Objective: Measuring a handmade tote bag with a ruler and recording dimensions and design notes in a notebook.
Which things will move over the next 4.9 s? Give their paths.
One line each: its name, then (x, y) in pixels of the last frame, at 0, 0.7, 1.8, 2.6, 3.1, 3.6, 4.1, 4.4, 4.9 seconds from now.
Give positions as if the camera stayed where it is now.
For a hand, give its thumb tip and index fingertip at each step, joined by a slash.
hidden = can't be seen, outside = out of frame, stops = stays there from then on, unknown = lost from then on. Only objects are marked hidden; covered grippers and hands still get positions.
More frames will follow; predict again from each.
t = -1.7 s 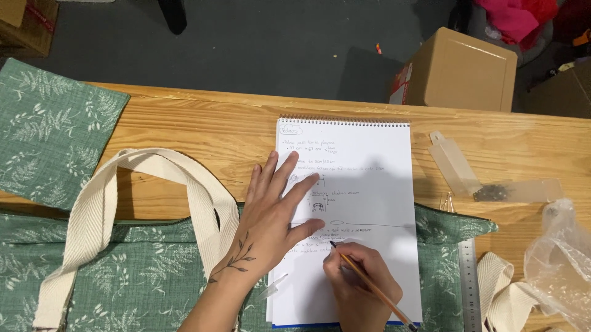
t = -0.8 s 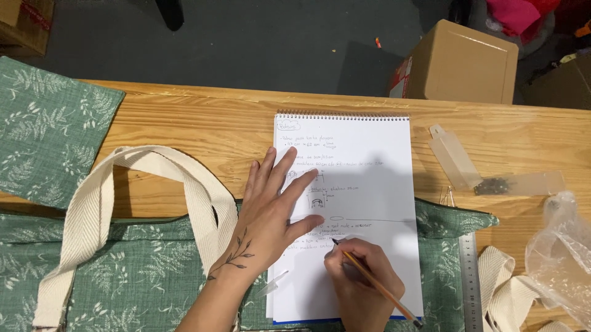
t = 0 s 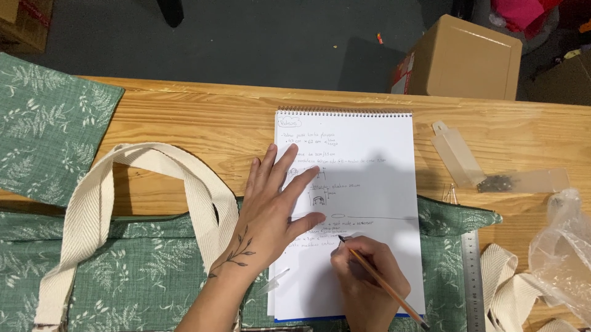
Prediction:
orange pen with black tip: (383, 282) (367, 282) (375, 283) (375, 282) (376, 284) (376, 285) (381, 283) stops
right hand: (341, 251)/(344, 250) (326, 253)/(329, 253) (334, 253)/(337, 252) (334, 251)/(337, 252) (335, 251)/(338, 253) (336, 252)/(339, 254) (340, 251)/(343, 252) stops

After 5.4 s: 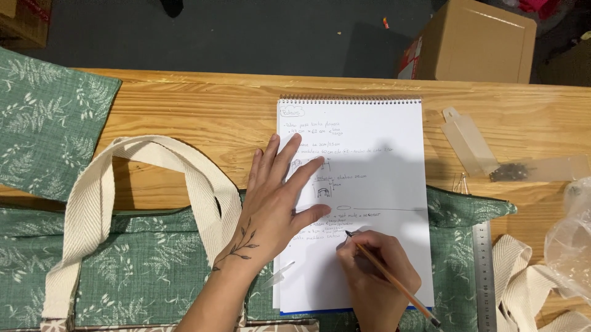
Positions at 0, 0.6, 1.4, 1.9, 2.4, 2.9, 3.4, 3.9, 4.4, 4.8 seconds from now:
orange pen with black tip: (392, 279) (399, 281) (342, 283) (340, 282) (339, 282) (340, 284) (343, 285) (347, 283) (365, 286) (374, 275)
left hand: (329, 209)/(322, 163) (322, 216)/(321, 165) (299, 230)/(312, 170) stops
right hand: (352, 244)/(354, 244) (354, 243)/(361, 243) (299, 256)/(301, 255) (299, 258)/(298, 257) (300, 257)/(296, 260) (303, 259)/(299, 259) (304, 260)/(302, 260) (306, 257)/(305, 258) (314, 257)/(317, 258) (320, 255)/(326, 258)

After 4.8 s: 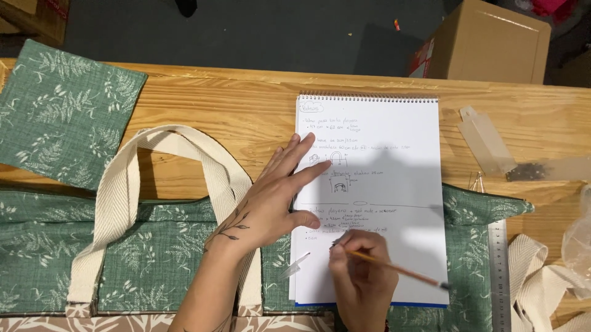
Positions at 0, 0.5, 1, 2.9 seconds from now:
orange pen with black tip: (392, 267) (359, 278) (358, 277) (393, 275)
right hand: (339, 248)/(344, 250) (322, 248)/(317, 249) (322, 250)/(317, 253) (342, 251)/(352, 255)

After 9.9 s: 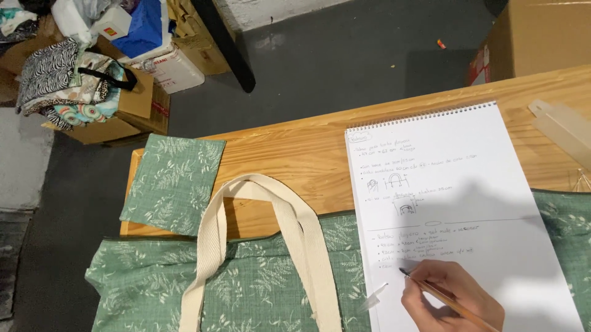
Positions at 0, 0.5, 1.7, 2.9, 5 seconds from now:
orange pen with black tip: (450, 302) hidden (563, 300) stops
right hand: (411, 280)/(412, 279) (436, 263)/(453, 258) outside outside outside

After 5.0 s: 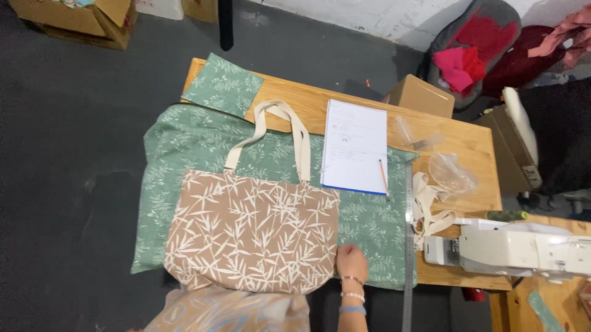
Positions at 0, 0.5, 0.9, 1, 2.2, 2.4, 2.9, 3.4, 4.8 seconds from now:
orange pen with black tip: (384, 178) (383, 175) (394, 170) (383, 180) (353, 176) (353, 176) (354, 178) stops
right hand: (344, 245)/(343, 258) (386, 188)/(396, 185) (388, 182)/(387, 181) (383, 179)/(383, 180) (334, 171)/(335, 172) stops

